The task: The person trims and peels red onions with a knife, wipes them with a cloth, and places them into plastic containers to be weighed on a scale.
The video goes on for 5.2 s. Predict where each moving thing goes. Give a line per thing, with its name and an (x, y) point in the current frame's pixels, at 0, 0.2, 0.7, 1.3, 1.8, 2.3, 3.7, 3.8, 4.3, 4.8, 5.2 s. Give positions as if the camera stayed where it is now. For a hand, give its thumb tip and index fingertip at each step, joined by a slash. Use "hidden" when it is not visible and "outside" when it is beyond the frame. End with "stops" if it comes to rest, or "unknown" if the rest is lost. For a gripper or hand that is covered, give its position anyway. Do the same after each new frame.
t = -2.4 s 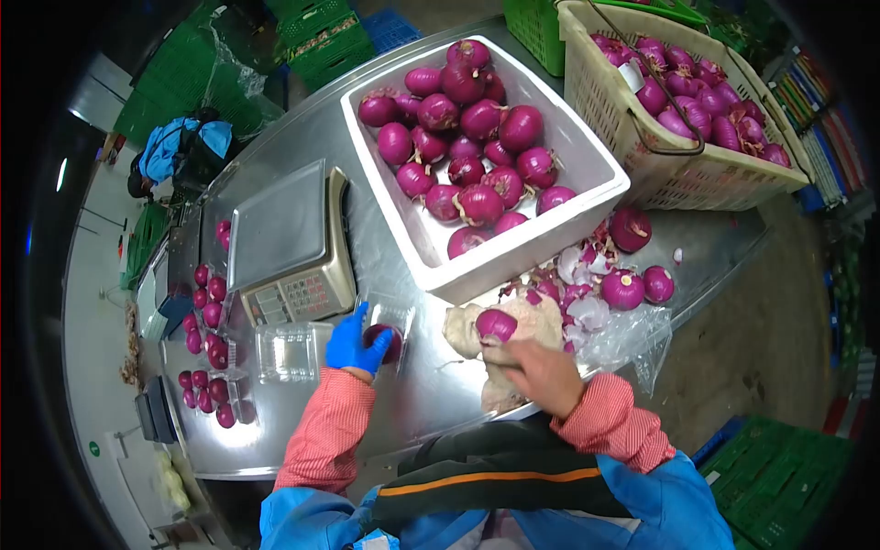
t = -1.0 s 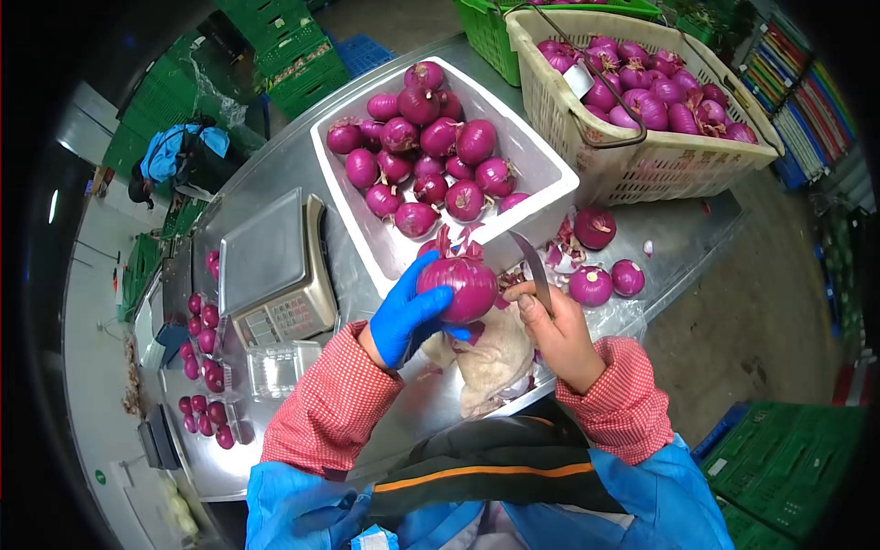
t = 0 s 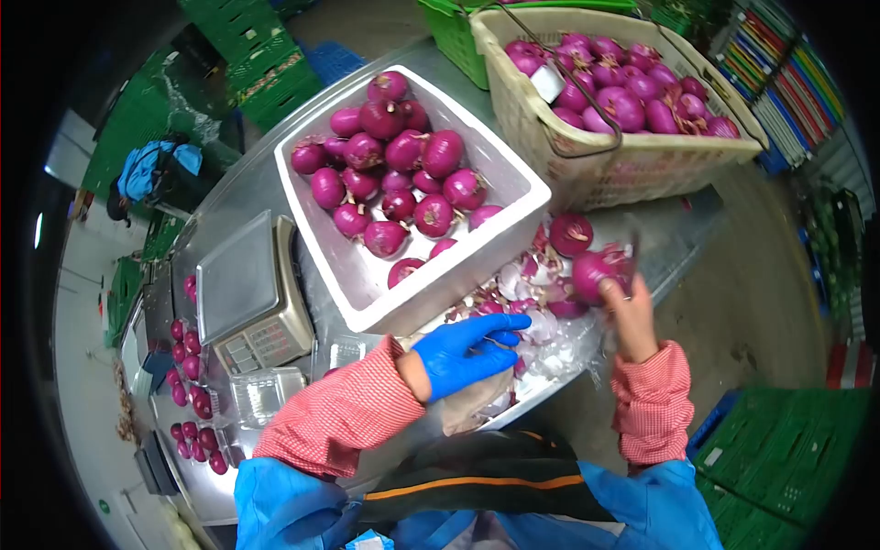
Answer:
curved knife: (633, 254) (654, 224) (615, 247) (540, 287) (484, 301) (519, 295) (414, 392) (432, 381) (518, 327) (479, 318) (398, 404)
beige cloth: (474, 399) (474, 399) (474, 399) (474, 399) (474, 399) (474, 399) (480, 324) (482, 327) (480, 331) (455, 342) (482, 333)
red onion with ragged top: (600, 275) (640, 241) (624, 251) stops
red onion: (385, 238) (388, 235) (396, 227) (413, 210) (449, 340) (473, 337) (460, 388) (459, 390) (457, 377) (465, 388) (431, 382)
piece of purple onion peel: (441, 352) (441, 352) (441, 352) (441, 352) hidden hidden (441, 303) hidden hidden hidden hidden
left hand: (507, 358)/(518, 314) (402, 239)/(419, 230) (391, 248)/(386, 229) (420, 248)/(410, 177) (463, 388)/(454, 304) (493, 384)/(457, 284) (473, 405)/(461, 360) (473, 416)/(456, 365) (439, 363)/(453, 344) (484, 422)/(461, 357) (473, 401)/(465, 371)
right hand: (603, 282)/(608, 267) (632, 243)/(656, 235) (610, 272)/(620, 258) (556, 304)/(555, 293) (521, 316)/(513, 293) (514, 321)/(486, 347) (445, 389)/(443, 370) (458, 353)/(459, 342) (492, 355)/(491, 350) (469, 351)/(458, 348) (429, 394)/(438, 388)

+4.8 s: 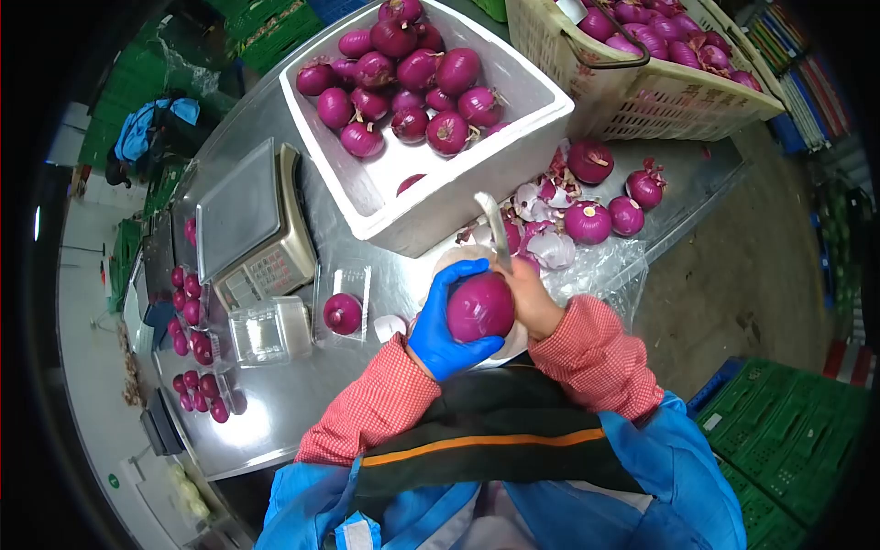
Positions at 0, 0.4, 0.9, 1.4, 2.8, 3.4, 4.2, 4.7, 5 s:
curved knife: (496, 231) (407, 320) (491, 239) (393, 303) (269, 378) (325, 358) (365, 354) (383, 366) (394, 331)
beige cloth: (467, 261) (498, 249) (474, 296) (460, 274) stops
red onion: (480, 307) (447, 302) (412, 296) (231, 380) stops
large red onion: (411, 183) (411, 183) (411, 183) (411, 183) (411, 183) (411, 183) (428, 204) (423, 160) (419, 127)
clear plastic container: (344, 302) (344, 302) (344, 302) (341, 303) (238, 392) stops
clear plastic container: (270, 330) (270, 330) (270, 330) (270, 330) (248, 339) (293, 309) (349, 285) (349, 297) (349, 297)
left hand: (501, 343)/(478, 268) (486, 326)/(478, 293) (424, 315)/(391, 271) (320, 321)/(306, 306) (227, 409)/(214, 413) (193, 327)/(184, 315) (425, 219)/(421, 193) (422, 211)/(422, 181) (433, 142)/(423, 113)
right hand: (484, 267)/(472, 265) (441, 309)/(451, 303) (487, 264)/(495, 257) (415, 309)/(408, 289) (280, 365)/(278, 361) (344, 337)/(347, 333) (385, 335)/(378, 317) (396, 340)/(394, 327) (453, 294)/(456, 283)

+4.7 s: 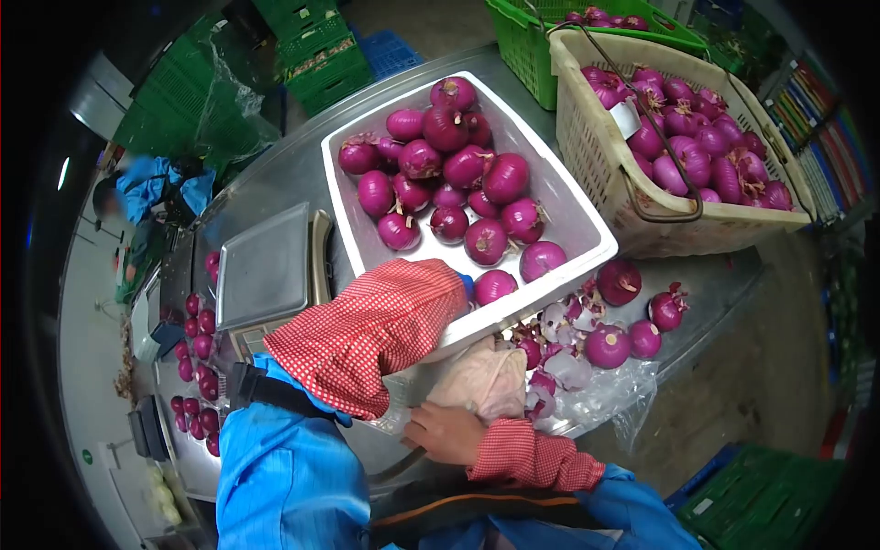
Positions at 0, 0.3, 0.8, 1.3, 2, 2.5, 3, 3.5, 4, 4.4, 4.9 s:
curved knife: (399, 466) (417, 446) (464, 392) (511, 361) (533, 378) (515, 403) (503, 397) (563, 405) (541, 425) (546, 412) (550, 417)
large red onion: (461, 276) (464, 248) (442, 397) (445, 449) (478, 412) (485, 436) (486, 423) (496, 409) (512, 417) (520, 417) (518, 405)
left hand: (451, 317)/(454, 284) (475, 268)/(467, 227) (418, 418)/(452, 327) (403, 454)/(475, 388) (490, 444)/(467, 354) (499, 464)/(482, 376) (494, 439)/(483, 368) (492, 416)/(494, 363) (502, 420)/(510, 377) (510, 419)/(519, 381) (511, 405)/(516, 363)
right hand: (413, 444)/(413, 434) (476, 421)/(480, 411) (514, 399)/(508, 378) (535, 379)/(531, 360) (514, 405)/(512, 395) (551, 409)/(551, 386) (500, 417)/(509, 399) (566, 416)/(575, 398) (572, 430)/(575, 423) (560, 429)/(560, 416) (565, 429)/(570, 415)

